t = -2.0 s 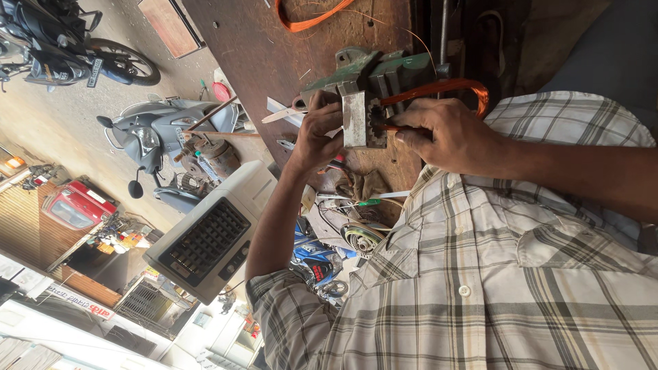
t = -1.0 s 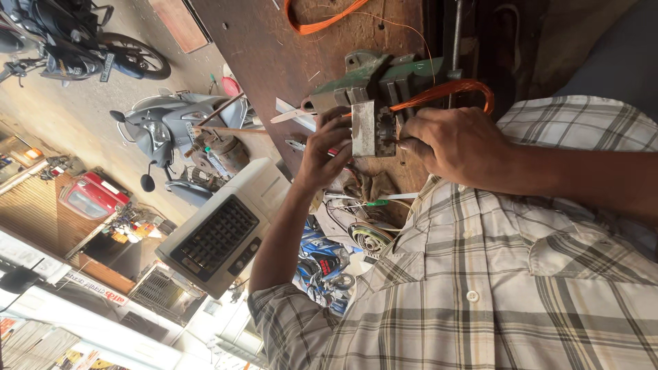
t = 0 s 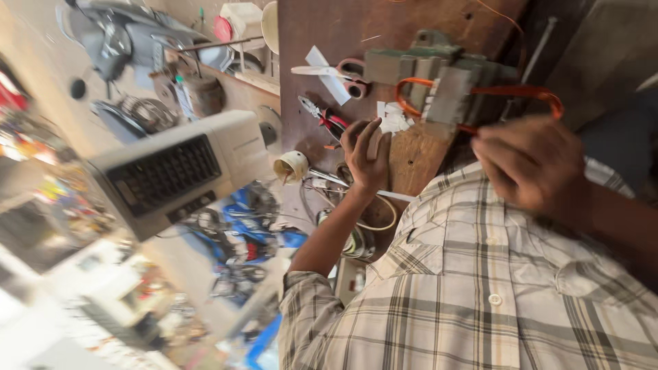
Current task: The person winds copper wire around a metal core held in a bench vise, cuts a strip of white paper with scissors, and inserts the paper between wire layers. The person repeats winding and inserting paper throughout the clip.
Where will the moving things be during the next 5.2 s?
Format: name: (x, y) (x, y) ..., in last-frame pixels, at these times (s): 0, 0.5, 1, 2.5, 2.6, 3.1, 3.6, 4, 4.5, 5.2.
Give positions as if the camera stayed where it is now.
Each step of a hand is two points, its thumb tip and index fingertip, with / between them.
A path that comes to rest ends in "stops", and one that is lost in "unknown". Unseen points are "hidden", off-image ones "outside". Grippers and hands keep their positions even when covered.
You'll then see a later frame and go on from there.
pink-handled scissors: (336, 74) (336, 74) (332, 84) (329, 69) (317, 74) stops
small white paper piece: hidden hidden (366, 157) (350, 136) (351, 142) (365, 165) (399, 202) (432, 172) (477, 131) (473, 127)
left hand: (390, 132)/(377, 116) (403, 113)/(387, 112) (357, 161)/(358, 149) (343, 142)/(344, 131) (345, 143)/(344, 131) (369, 169)/(364, 152) (386, 209)/(386, 204) (343, 191)/(314, 155) (452, 148)/(435, 104) (447, 144)/(434, 107)
right hand: (479, 151)/(484, 144) (447, 179)/(446, 170) (361, 85)/(345, 66) (353, 125)/(334, 117) (354, 150)/(335, 134) (377, 174)/(365, 165) (406, 206)/(396, 202) (530, 228)/(506, 223) (488, 140)/(495, 124) (474, 143)/(484, 119)

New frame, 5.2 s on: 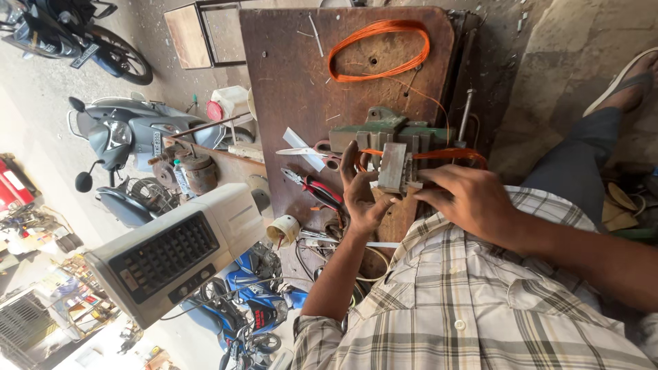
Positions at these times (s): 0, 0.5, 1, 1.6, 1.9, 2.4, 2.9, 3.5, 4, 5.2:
orange copper wire coil: (427, 155) (427, 155) (427, 155) (429, 155) (437, 142) (431, 150) (436, 141) (395, 136) (398, 138) (465, 112)
left hand: (396, 200)/(384, 174) (384, 196)/(366, 173) (345, 156)/(333, 132) (380, 149)/(378, 151) (395, 141)/(383, 150) (401, 151)/(400, 154) (401, 149)/(404, 152) (396, 146)/(398, 136) (398, 146)/(400, 136) (407, 160)/(367, 124)
right hand: (418, 197)/(422, 178) (406, 198)/(401, 186) (399, 186)/(395, 162) (454, 195)/(452, 170) (454, 185)/(451, 152) (387, 140)/(374, 139) (394, 119)/(389, 120) (402, 166)/(390, 133) (396, 168)/(389, 136) (433, 168)/(430, 124)

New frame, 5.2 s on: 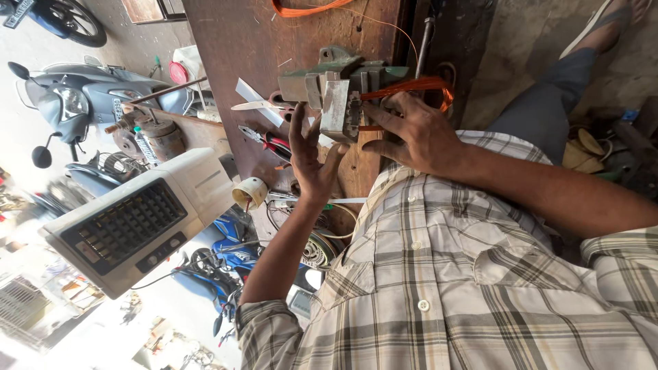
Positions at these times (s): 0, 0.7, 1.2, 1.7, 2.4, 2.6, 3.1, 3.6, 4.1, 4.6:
orange copper wire coil: (396, 92) (391, 94) (371, 99) (372, 98) (419, 156) (393, 175) (365, 156) (322, 140) (323, 156) (339, 151)
left hand: (344, 146)/(297, 111) (347, 143)/(295, 110) (348, 137)/(308, 121) (423, 123)/(432, 116) (461, 146)/(455, 131) (403, 169)/(395, 161) (350, 127)/(365, 122) (297, 108)/(316, 121) (295, 126)/(315, 132) (310, 115)/(331, 120)
right hand: (372, 154)/(364, 106) (387, 153)/(380, 114) (450, 97)/(448, 53) (417, 4)/(397, 9) (415, 135)/(384, 144) (387, 145)/(376, 133) (370, 112)/(379, 89) (371, 37)/(349, 47) (319, 103)/(323, 85) (331, 95)/(338, 76)

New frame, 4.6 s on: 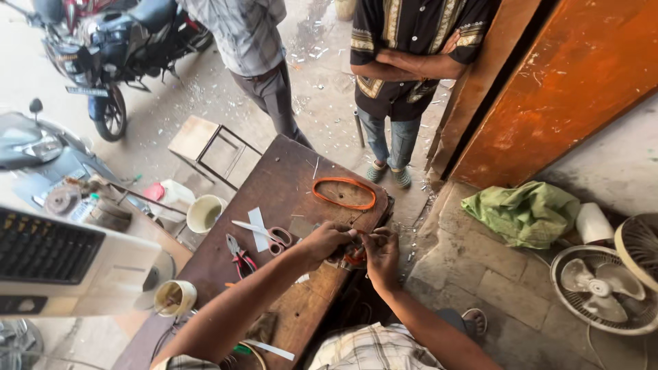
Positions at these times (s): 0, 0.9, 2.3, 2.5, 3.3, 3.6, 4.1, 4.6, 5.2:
orange copper wire coil: (356, 252) (380, 255) (359, 251) (360, 248) (344, 238) (359, 251) (363, 253) (365, 252) (363, 259)
left hand: (355, 227)/(360, 239) (378, 242)/(380, 257) (342, 255)/(338, 260) (339, 253)/(337, 259) (332, 241)/(327, 245) (340, 232)/(345, 224) (337, 233)/(348, 222) (339, 235)/(343, 232) (338, 233)/(349, 230)
right hand: (363, 234)/(371, 230) (358, 286)/(370, 263) (345, 273)/(367, 251) (351, 263)/(367, 246) (363, 251)/(368, 244) (365, 254)/(369, 244) (366, 256)/(367, 244) (363, 257)/(369, 245) (362, 261)/(367, 249)

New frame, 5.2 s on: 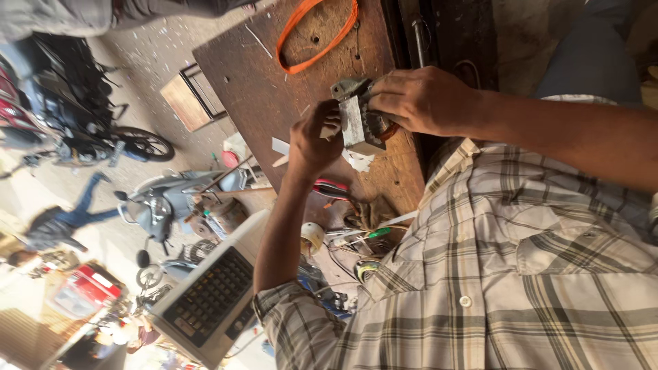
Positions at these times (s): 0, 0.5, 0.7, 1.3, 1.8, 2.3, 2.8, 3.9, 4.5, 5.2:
orange copper wire coil: (387, 128) (383, 124) (384, 124) (373, 129) (353, 147) stops
small white paper piece: hidden hidden hidden hidden hidden (352, 162) hidden (363, 106) (363, 106) hidden
left hand: (336, 117)/(341, 104) (341, 121)/(336, 107) (336, 124)/(337, 119) (325, 120)/(322, 99) (307, 144)/(290, 123) (359, 158)/(345, 160) (331, 162)/(315, 158) (325, 118)/(330, 112) (335, 126)/(332, 111) (331, 158)/(322, 138)
right hand: (387, 116)/(378, 101) (392, 113)/(375, 102) (389, 116)/(374, 103) (379, 116)/(368, 104) (380, 131)/(390, 113) (384, 198)/(384, 187) (360, 189)/(359, 179) (378, 110)/(376, 103) (380, 111)/(368, 102) (368, 144)/(362, 126)

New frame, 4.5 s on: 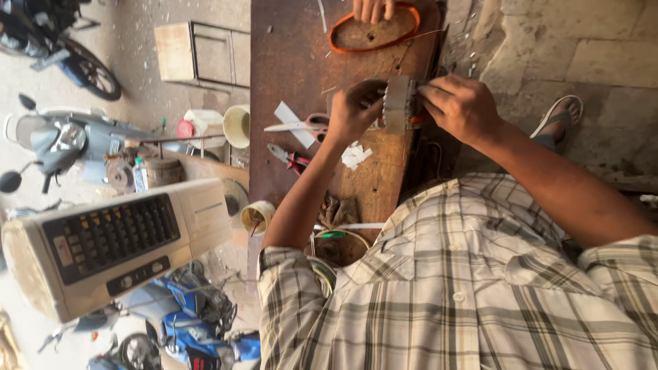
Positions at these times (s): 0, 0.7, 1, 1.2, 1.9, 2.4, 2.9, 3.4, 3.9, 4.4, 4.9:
orange copper wire coil: (413, 115) (413, 115) (400, 109) (403, 112) (412, 92) (424, 102) (429, 105) (422, 111) (409, 114) stops
small white paper piece: hidden hidden hidden hidden hidden hidden hidden hidden hidden (389, 158) (411, 186)
left hand: (382, 99)/(385, 85) (369, 123)/(372, 101) (367, 136)/(369, 122) (371, 134)/(374, 117) (381, 122)/(386, 111) (377, 129)/(383, 125) (385, 150)/(386, 134) (392, 155)/(382, 138) (361, 153)/(351, 141) (382, 162)/(380, 153) (391, 184)/(396, 181)
right hand: (426, 101)/(422, 87) (412, 120)/(412, 103) (399, 147)/(392, 118) (396, 150)/(392, 121) (410, 133)/(415, 129) (421, 141)/(423, 137) (431, 136)/(433, 131) (424, 152)/(423, 138) (416, 190)/(411, 183) (397, 178)/(394, 159) (428, 187)/(427, 165)

